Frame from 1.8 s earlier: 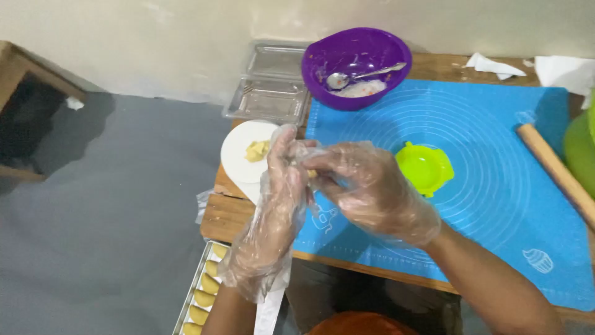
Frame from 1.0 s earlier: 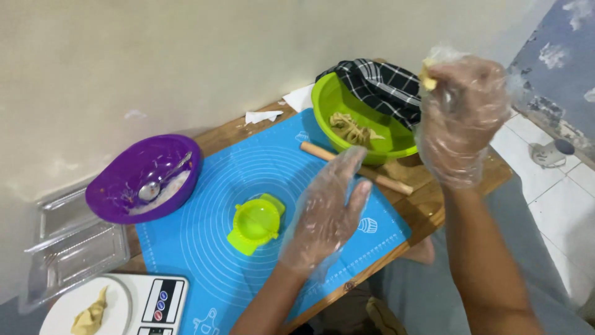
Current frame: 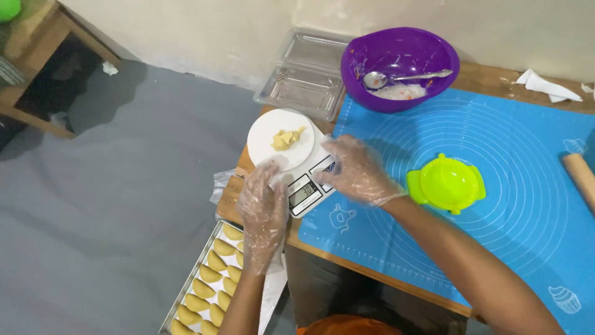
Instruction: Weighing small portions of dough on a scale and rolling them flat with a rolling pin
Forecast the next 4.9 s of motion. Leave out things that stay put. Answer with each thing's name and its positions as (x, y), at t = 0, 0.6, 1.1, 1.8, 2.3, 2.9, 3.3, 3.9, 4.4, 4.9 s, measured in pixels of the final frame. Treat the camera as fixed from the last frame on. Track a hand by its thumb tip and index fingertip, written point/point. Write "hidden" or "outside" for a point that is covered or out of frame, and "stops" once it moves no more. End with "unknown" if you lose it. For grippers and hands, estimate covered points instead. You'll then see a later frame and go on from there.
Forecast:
pale yellow dough portion: (286, 139) hidden hidden (441, 146) (448, 159) (458, 162) (449, 154) (459, 157) (450, 158) (458, 156)
lime green dumpling mold: (447, 183) (447, 183) (454, 180) (494, 145) (501, 141) (531, 130) (529, 135) stops
left hand: (282, 181)/(278, 166) (302, 153)/(308, 132) (317, 120)/(305, 132) (453, 144)/(450, 155) (445, 140)/(456, 155) (462, 157)/(472, 156) (453, 165)/(452, 130) (472, 169)/(477, 139) (444, 170)/(462, 145) (455, 168)/(460, 147)
right hand: (314, 177)/(323, 149) (321, 181)/(342, 133) (427, 214)/(428, 189) (477, 155)/(483, 133) (456, 173)/(468, 146) (521, 150)/(511, 130) (461, 163)/(468, 139) (458, 157)/(465, 149) (448, 156)/(462, 145) (464, 148)/(465, 145)

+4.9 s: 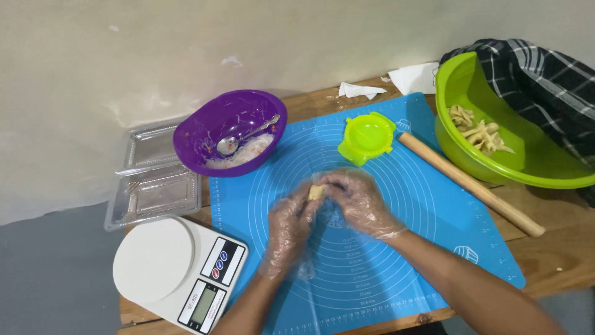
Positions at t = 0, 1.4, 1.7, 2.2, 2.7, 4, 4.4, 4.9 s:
pale yellow dough portion: (317, 192) (323, 185) (322, 187) (321, 189) (333, 187) (334, 199) (332, 197) (330, 195)
left hand: (324, 200)/(318, 179) (337, 198)/(328, 174) (333, 191)/(332, 170) (331, 199)/(323, 174) (328, 201)/(327, 179) (355, 211)/(335, 193) (336, 203)/(339, 184) (331, 200)/(333, 184)
right hand: (315, 184)/(315, 181) (325, 181)/(322, 169) (320, 189)/(317, 174) (323, 189)/(319, 173) (335, 197)/(333, 176) (337, 196)/(332, 187) (343, 189)/(339, 167) (340, 193)/(339, 183)

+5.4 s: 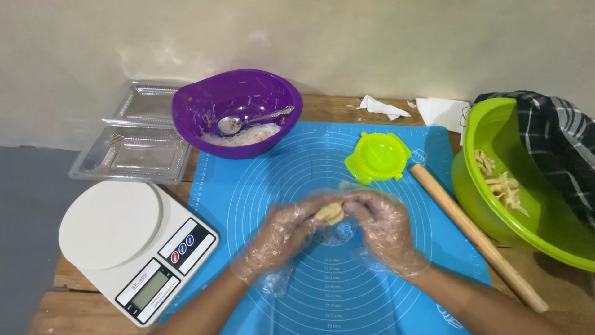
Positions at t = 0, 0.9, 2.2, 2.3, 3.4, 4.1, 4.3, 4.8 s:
left hand: (335, 223)/(347, 202) (325, 207)/(329, 197) (342, 232)/(340, 207) (340, 228)/(339, 211) (335, 223)/(340, 196) (332, 220)/(339, 206) (328, 215)/(331, 193) (336, 231)/(329, 199)
right hand: (347, 203)/(345, 197) (336, 216)/(338, 196) (329, 213)/(336, 201) (333, 212)/(338, 206) (340, 208)/(343, 190) (334, 216)/(337, 201) (343, 207)/(341, 203) (343, 206)/(338, 200)

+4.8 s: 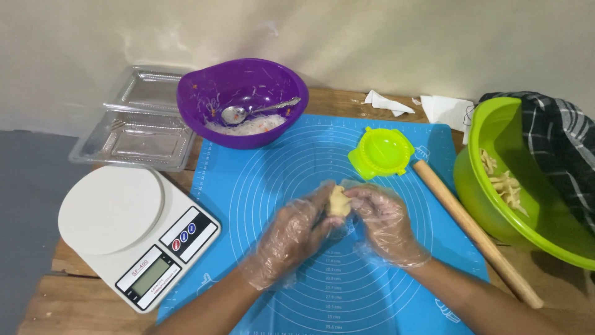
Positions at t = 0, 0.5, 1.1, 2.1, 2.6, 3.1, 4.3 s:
left hand: (340, 222)/(333, 191) (342, 233)/(341, 213) (329, 212)/(337, 195) (333, 212)/(337, 212) (333, 200)/(339, 189) (340, 233)/(339, 193) (347, 210)/(348, 185)
right hand: (347, 198)/(342, 192) (343, 204)/(348, 201) (337, 209)/(335, 201) (346, 208)/(344, 198) (333, 219)/(340, 189) (338, 210)/(341, 210) (356, 195)/(355, 182)

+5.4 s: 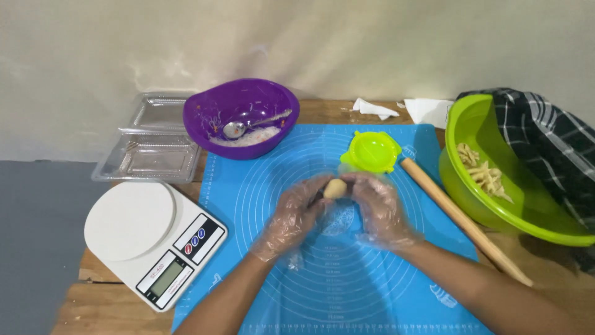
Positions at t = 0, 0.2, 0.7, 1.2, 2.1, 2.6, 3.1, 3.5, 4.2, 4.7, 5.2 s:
pale yellow dough portion: (335, 189) (332, 189) (332, 180) (337, 199) (341, 204) (336, 198) (337, 198) (338, 204) (342, 202) (347, 204) (332, 191)
wooden rolling pin: (466, 222) (465, 221) (455, 212) (452, 230) stops
left hand: (337, 199)/(336, 173) (336, 197)/(337, 178) (325, 180)/(332, 167) (336, 206)/(344, 182) (343, 212)/(351, 187) (337, 203)/(337, 192) (332, 198)/(341, 181) (346, 202)/(353, 186) (337, 203)/(334, 193) (344, 211)/(345, 198) (327, 192)/(329, 180)
right hand: (354, 180)/(343, 171) (343, 187)/(340, 174) (335, 197)/(338, 168) (344, 193)/(342, 184) (348, 192)/(346, 189) (336, 210)/(336, 184) (330, 215)/(335, 180) (340, 209)/(340, 192) (344, 206)/(355, 199) (339, 209)/(360, 211) (329, 209)/(343, 204)

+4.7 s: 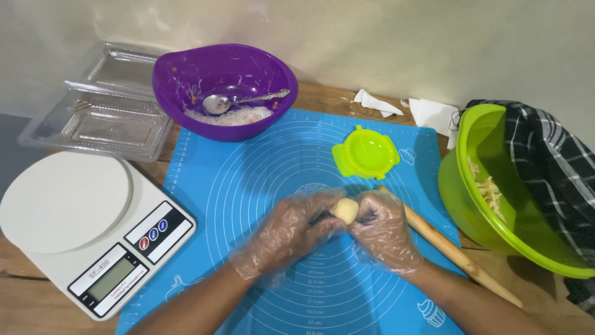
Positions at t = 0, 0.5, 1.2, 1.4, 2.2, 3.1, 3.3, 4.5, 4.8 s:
pale yellow dough portion: (345, 210) (330, 194) (334, 205) (331, 215) (332, 208) (332, 211) (330, 217) (339, 212) (339, 211)
left hand: (345, 222)/(346, 205) (324, 194)/(327, 181) (326, 203)/(327, 196) (328, 206)/(330, 203) (327, 201)/(329, 195) (321, 204)/(327, 214) (322, 203)/(330, 213) (328, 204)/(340, 196) (338, 211)/(340, 198)
right hand: (334, 214)/(358, 218) (324, 215)/(342, 211) (327, 218)/(343, 191) (323, 230)/(343, 205) (322, 222)/(331, 189) (325, 228)/(337, 193) (324, 231)/(332, 190) (320, 221)/(333, 193) (322, 218)/(334, 194)

